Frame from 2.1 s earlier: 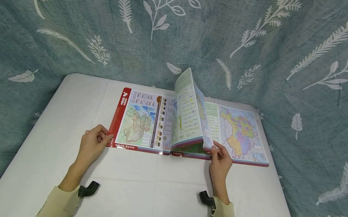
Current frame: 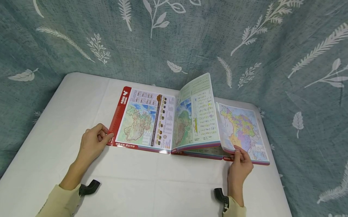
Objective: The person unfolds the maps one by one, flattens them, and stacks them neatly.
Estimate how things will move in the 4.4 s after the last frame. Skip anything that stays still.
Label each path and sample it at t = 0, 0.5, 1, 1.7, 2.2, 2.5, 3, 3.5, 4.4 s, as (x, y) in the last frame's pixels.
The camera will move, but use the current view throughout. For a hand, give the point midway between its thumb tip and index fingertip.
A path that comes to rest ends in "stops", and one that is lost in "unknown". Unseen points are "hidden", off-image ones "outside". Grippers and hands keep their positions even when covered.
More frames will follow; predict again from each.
tri-fold laminated map with red border: (192, 119) (194, 120) (195, 121) (196, 122) (197, 123) (197, 124) stops
right hand: (238, 146) (241, 146) (245, 148) (253, 151) (258, 153) (260, 155) (264, 156) (268, 160) (269, 159)

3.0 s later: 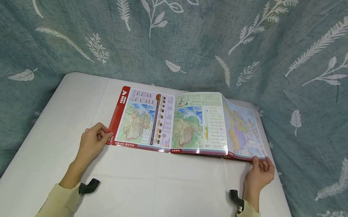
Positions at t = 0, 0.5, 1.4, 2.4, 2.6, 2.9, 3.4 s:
left hand: (117, 132) (117, 133) (117, 133) (114, 129) (113, 128) (110, 125) (109, 121)
right hand: (262, 154) (267, 158) (268, 157) (263, 154) (257, 150) (246, 144) (231, 135)

